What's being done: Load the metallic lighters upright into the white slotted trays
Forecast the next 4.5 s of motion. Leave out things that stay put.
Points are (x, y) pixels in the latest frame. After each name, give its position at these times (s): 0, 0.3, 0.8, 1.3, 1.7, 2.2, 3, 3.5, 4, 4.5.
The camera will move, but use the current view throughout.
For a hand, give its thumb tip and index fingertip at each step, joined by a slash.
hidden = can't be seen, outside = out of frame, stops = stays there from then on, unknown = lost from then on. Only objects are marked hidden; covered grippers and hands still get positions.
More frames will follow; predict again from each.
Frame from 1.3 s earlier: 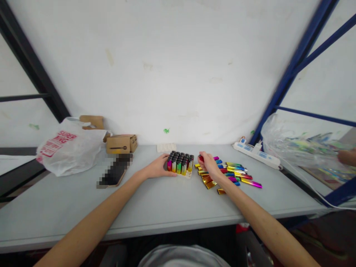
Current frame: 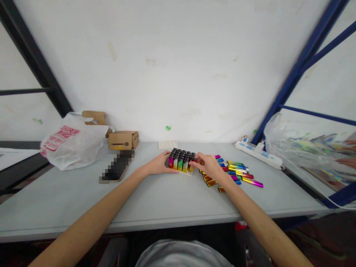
blue and gold lighter: hidden hidden hidden (247, 167) (241, 159) (227, 135) (207, 154) (200, 156) (195, 165) (191, 168)
right hand: (190, 163)/(195, 163) (189, 164)/(193, 163) (195, 158)/(201, 165) (244, 167)/(240, 166) (237, 159)/(238, 159) (232, 127)/(228, 132) (201, 151)/(206, 159) (199, 154)/(198, 160) (192, 167)/(199, 172) (187, 170)/(198, 173)

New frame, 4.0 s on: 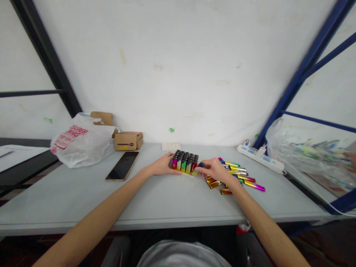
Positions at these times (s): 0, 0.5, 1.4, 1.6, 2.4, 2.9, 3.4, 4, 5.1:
white slotted tray: (185, 171) (184, 171) (194, 156) (196, 152) (195, 148) stops
white slotted tray: (171, 147) (171, 147) (171, 147) (171, 147) (176, 146) (192, 162) stops
blue and gold lighter: (200, 166) (196, 168) (206, 144) stops
green and gold lighter: hidden hidden hidden hidden (205, 165) (205, 165) (206, 164) (210, 152) (201, 153)
left hand: (180, 174)/(181, 158) (180, 175)/(181, 158) (192, 159)/(186, 151) (195, 154)/(188, 146) (173, 154)/(170, 149) (181, 169)/(178, 155) (185, 170)/(180, 160) stops
right hand: (195, 169)/(202, 174) (191, 171)/(201, 175) (205, 163)/(205, 166) (206, 163)/(205, 164) (214, 155)/(210, 155) (209, 163)/(206, 163) (211, 164)/(209, 164) (212, 146)/(210, 148) (196, 150)/(199, 159)

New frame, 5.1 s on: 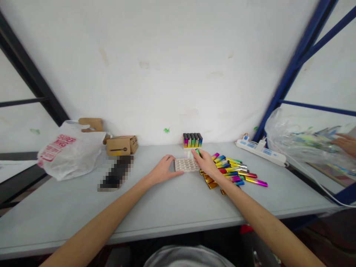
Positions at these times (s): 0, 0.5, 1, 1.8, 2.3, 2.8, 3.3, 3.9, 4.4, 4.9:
green and gold lighter: (198, 153) (180, 155) (177, 156) (177, 156) (177, 156) (177, 156) (177, 156) (177, 156) (177, 156) hidden
magenta and gold lighter: (215, 156) (215, 156) (215, 156) (210, 148) (199, 148) (200, 152) (194, 153) (186, 159) (180, 160) (178, 157)
right hand: (192, 150)/(197, 158) (179, 153)/(185, 159) (176, 159)/(179, 158) (207, 151)/(207, 150) (198, 143)/(196, 149) (192, 147)/(198, 157) (188, 151)/(192, 158) (181, 160)/(182, 161) (179, 160)/(179, 161) (176, 163)/(183, 163)

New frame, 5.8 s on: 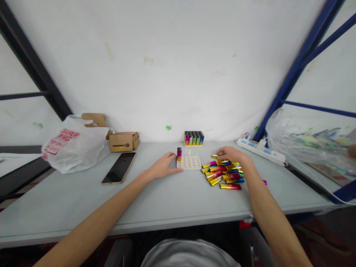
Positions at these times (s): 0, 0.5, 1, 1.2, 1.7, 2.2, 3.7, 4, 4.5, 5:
blue and gold lighter: (217, 156) (203, 149) (199, 150) (199, 153) (195, 152) (186, 157) (180, 155) stops
green and gold lighter: (235, 159) (235, 159) (235, 159) (235, 159) (235, 159) (235, 159) hidden (231, 155) (211, 139) (196, 144)
right hand: (219, 158)/(217, 156) (199, 145)/(201, 149) (193, 146)/(197, 155) (193, 151)/(200, 157) (190, 150)/(192, 155) (184, 157)/(185, 160) (229, 161)/(224, 155) (235, 156)/(233, 152) (212, 141)/(211, 142) (196, 138)/(197, 144)

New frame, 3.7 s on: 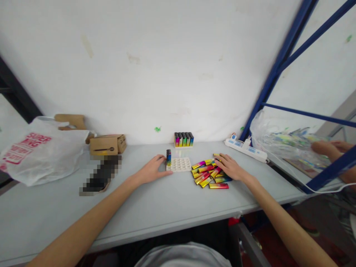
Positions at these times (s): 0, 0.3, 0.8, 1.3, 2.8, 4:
green and gold lighter: hidden (220, 155) (200, 140) (186, 146) (177, 163) (170, 160)
right hand: (218, 161)/(214, 155) (223, 156)/(221, 152) (202, 142)/(201, 143) (186, 140)/(187, 145) (172, 158)/(176, 160) (200, 154)/(199, 156)

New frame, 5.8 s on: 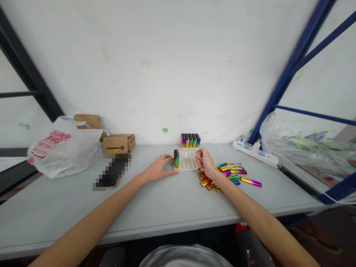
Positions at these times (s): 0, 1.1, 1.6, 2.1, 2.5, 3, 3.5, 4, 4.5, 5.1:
silver and gold lighter: (200, 154) (179, 163) (174, 164) stops
magenta and gold lighter: hidden hidden hidden (205, 164) (204, 154) (206, 147) (201, 156) (193, 153) (181, 157) (180, 157)
right hand: (198, 147)/(201, 158) (179, 164)/(179, 165) (186, 156)/(190, 161) (209, 165)/(207, 164) (204, 153)/(204, 151) (201, 145)/(201, 146) (195, 154)/(201, 161) (189, 153)/(190, 158) (180, 155)/(184, 158) (198, 157)/(196, 156)

